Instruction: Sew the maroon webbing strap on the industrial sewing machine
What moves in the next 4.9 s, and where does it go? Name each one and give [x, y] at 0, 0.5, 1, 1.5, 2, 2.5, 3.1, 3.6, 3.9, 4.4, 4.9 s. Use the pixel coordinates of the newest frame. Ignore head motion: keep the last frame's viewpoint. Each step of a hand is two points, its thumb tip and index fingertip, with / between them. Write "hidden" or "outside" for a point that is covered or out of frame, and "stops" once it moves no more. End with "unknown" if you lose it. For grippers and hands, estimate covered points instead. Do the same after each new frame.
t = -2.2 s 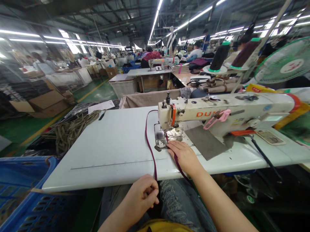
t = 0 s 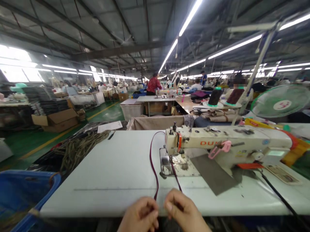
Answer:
maroon webbing strap: [152, 164] [152, 166] [153, 169] [153, 169] [155, 169] [152, 169] [149, 169] [144, 176] [149, 174] [153, 193] [155, 194]
left hand: [158, 208]/[156, 208] [161, 213]/[159, 197] [160, 230]/[161, 196] [161, 225]/[160, 193] outside/[162, 197] [162, 228]/[157, 189] [158, 219]/[151, 182] [155, 214]/[151, 179] [159, 209]/[154, 179] [149, 190]/[140, 176] [150, 190]/[140, 176]
right hand: [166, 199]/[167, 208] [162, 210]/[161, 191] [167, 218]/[167, 228] [172, 207]/[170, 212] [171, 215]/[173, 216] [183, 196]/[186, 198] [171, 224]/outside [192, 207]/[177, 187] [165, 223]/[160, 216] [174, 211]/[175, 220] [175, 212]/[174, 218]

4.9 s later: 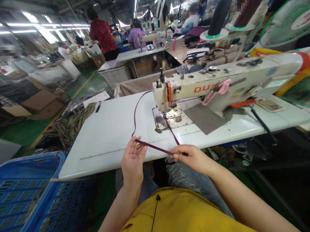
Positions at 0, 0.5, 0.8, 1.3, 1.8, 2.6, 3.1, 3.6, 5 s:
maroon webbing strap: [152, 147] [153, 147] [153, 147] [152, 148] [165, 153] [178, 153] [178, 155] [179, 156] [180, 150]
left hand: [146, 146]/[135, 137] [146, 146]/[135, 138] [144, 146]/[133, 138] [142, 146]/[131, 138] [147, 152]/[145, 148] [171, 167]/[171, 165] [174, 169]/[174, 163] [170, 166]/[172, 171] [170, 168]/[168, 163]
right hand: [171, 156]/[171, 158] [173, 155]/[174, 158] [174, 154]/[176, 157] [176, 157]/[175, 156] [183, 144]/[184, 148] [185, 140]/[187, 143] [185, 139]/[187, 142] [186, 139]/[186, 141] [196, 133]/[191, 134]

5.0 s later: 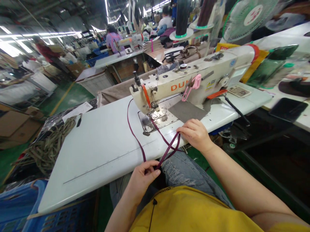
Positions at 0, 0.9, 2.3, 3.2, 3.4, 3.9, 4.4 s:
left hand: [161, 169]/[160, 164] [164, 171]/[162, 163] [159, 165]/[162, 162] [157, 161]/[154, 159] stops
right hand: [180, 129]/[176, 131] [182, 128]/[177, 127] [182, 133]/[183, 136] [183, 132]/[186, 137] [183, 132]/[186, 137] [182, 133]/[185, 136] [181, 133]/[183, 135]

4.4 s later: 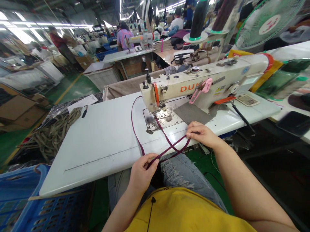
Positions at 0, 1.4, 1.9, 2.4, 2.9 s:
maroon webbing strap: [170, 148] [165, 134] [164, 136] [152, 122] [154, 124]
left hand: [157, 160]/[157, 158] [165, 174]/[163, 170] [177, 156]/[184, 163] [193, 181]/[198, 174] [193, 183]/[200, 184]
right hand: [186, 134]/[187, 137] [183, 129]/[181, 121] [180, 133]/[176, 126] [161, 133]/[156, 127] [161, 133]/[156, 129]

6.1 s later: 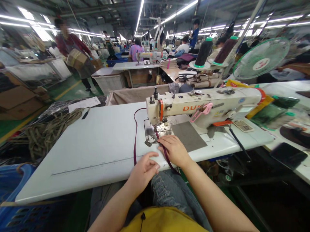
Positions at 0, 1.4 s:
maroon webbing strap: [159, 139] [194, 149]
left hand: [161, 166]/[159, 159] [178, 188]/[186, 178]
right hand: [159, 147]/[157, 141] [276, 184]/[262, 184]

